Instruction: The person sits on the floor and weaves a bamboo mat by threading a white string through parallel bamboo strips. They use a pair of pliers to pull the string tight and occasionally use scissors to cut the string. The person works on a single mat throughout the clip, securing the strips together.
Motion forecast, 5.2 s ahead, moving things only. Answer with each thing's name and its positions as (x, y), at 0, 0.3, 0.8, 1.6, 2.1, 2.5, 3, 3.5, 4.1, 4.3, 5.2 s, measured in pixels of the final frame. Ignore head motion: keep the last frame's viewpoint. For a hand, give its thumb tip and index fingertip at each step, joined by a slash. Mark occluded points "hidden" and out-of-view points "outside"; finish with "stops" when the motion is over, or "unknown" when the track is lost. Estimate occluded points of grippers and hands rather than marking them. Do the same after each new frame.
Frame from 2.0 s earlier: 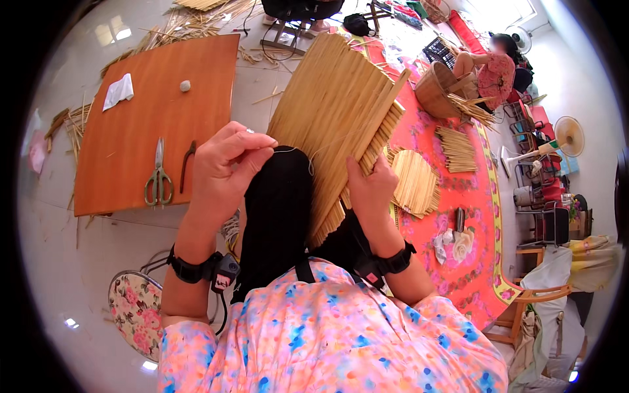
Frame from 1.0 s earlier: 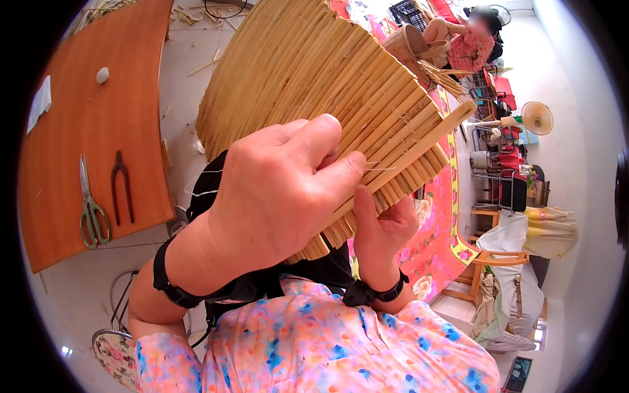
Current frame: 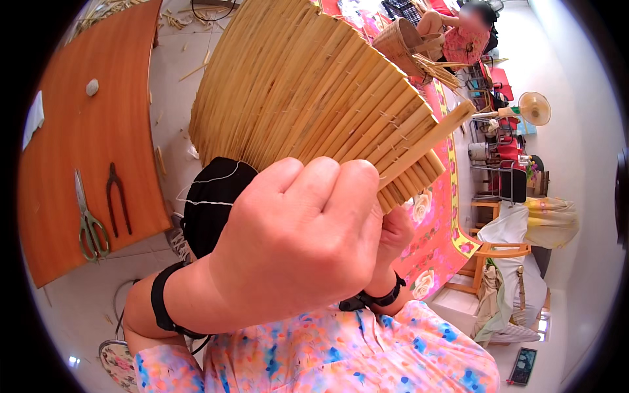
bamboo strip mat: (310, 98) (315, 105) (310, 125) (309, 119) (315, 126) (305, 119) (296, 114) (311, 124) (305, 116) (303, 118) (316, 115)
white string with needle: (211, 192) (346, 172) hidden hidden (278, 185) (296, 180) (226, 184) hidden hidden hidden hidden
left hand: (329, 216)/(350, 181) (324, 184)/(347, 168) (250, 190)/(263, 176) (253, 198)/(266, 180) (274, 198)/(321, 175) (282, 184)/(327, 169) (241, 199)/(256, 190) (233, 198)/(247, 194) (233, 202)/(246, 193) (241, 202)/(249, 192) (272, 193)/(278, 178)
right hand: (343, 196)/(352, 178) (327, 199)/(346, 172) (293, 231)/(332, 173) (286, 235)/(329, 173) (302, 236)/(343, 172) (296, 240)/(323, 169) (291, 242)/(330, 169) (293, 243)/(336, 167) (293, 248)/(325, 169) (292, 247)/(324, 170) (291, 238)/(328, 168)

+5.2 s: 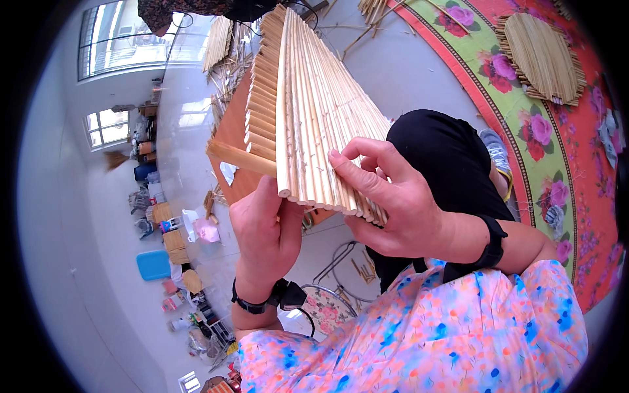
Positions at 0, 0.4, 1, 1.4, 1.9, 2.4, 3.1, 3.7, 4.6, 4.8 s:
bamboo strip mat: (316, 116) (318, 109) (317, 104) (321, 110) (326, 114) (370, 6) (414, 79) (421, 90) (410, 115) (410, 112)
dark rusty pliers: hidden hidden hidden (307, 195) (307, 195) (307, 195) (307, 195) (303, 183) (415, 207) (422, 208)
left hand: (296, 191)/(296, 181) (302, 189)/(302, 174) (263, 181)/(248, 158) (264, 54)/(240, 49) (228, 147)/(199, 107) (350, 166)/(310, 132) (452, 158)/(473, 153) (316, 177)/(308, 179) (428, 224)/(423, 224) (436, 230)/(430, 229)
right hand: (361, 211)/(332, 157) (355, 215)/(333, 155) (359, 208)/(343, 158) (377, 278)/(359, 261) (367, 215)/(342, 218) (472, 74)/(443, 28) (414, 54)/(436, 49) (413, 70)/(439, 79) (443, 165)/(451, 132) (440, 167)/(450, 136)

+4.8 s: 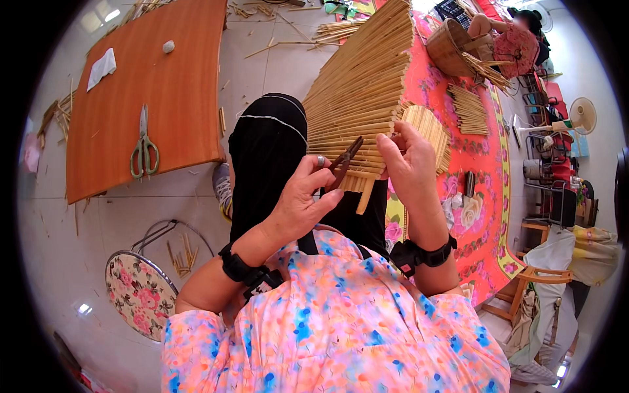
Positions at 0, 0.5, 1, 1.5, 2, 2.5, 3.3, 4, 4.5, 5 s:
bamboo strip mat: (362, 96) (359, 95) (358, 102) (351, 85) (352, 107) stops
dark rusty pliers: (341, 165) (349, 167) (299, 152) (239, 136) (289, 158) (330, 184) (168, 129) (173, 132) (179, 136) (179, 136)
white string with needle: (275, 118) (279, 119) (283, 117) (272, 115) (310, 115) (362, 140) (373, 150) (379, 178) (361, 235) (286, 180)
left hand: (338, 194)/(330, 193) (343, 190)/(336, 185) (295, 167)/(291, 166) (243, 162)/(244, 167) (287, 195)/(278, 204) (321, 211)/(343, 204) (171, 137)/(164, 137) (222, 107)/(222, 99) (313, 225)/(318, 216) (115, 148)/(117, 145)
right hand: (378, 136)/(382, 126) (377, 130)/(383, 126) (382, 125)/(391, 124) (385, 127)/(392, 122) (369, 143)/(379, 123) (373, 144)/(381, 139) (403, 168)/(397, 166) (386, 211)/(383, 213) (409, 231)/(404, 235) (447, 201)/(441, 203)

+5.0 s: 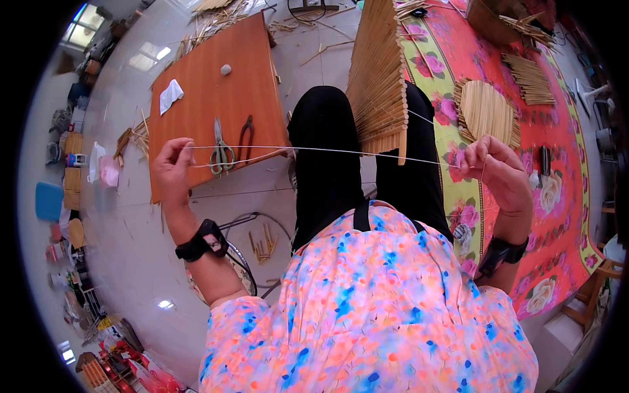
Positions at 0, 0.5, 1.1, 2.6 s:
white string with needle: (324, 149) (344, 130) (351, 101) (345, 115)
left hand: (191, 145)/(192, 142) (287, 119)/(287, 123) (329, 111)/(327, 110) (241, 122)/(256, 109)
right hand: (487, 155)/(482, 159) (487, 120)/(483, 123) (414, 120)/(409, 124) (526, 120)/(527, 123)

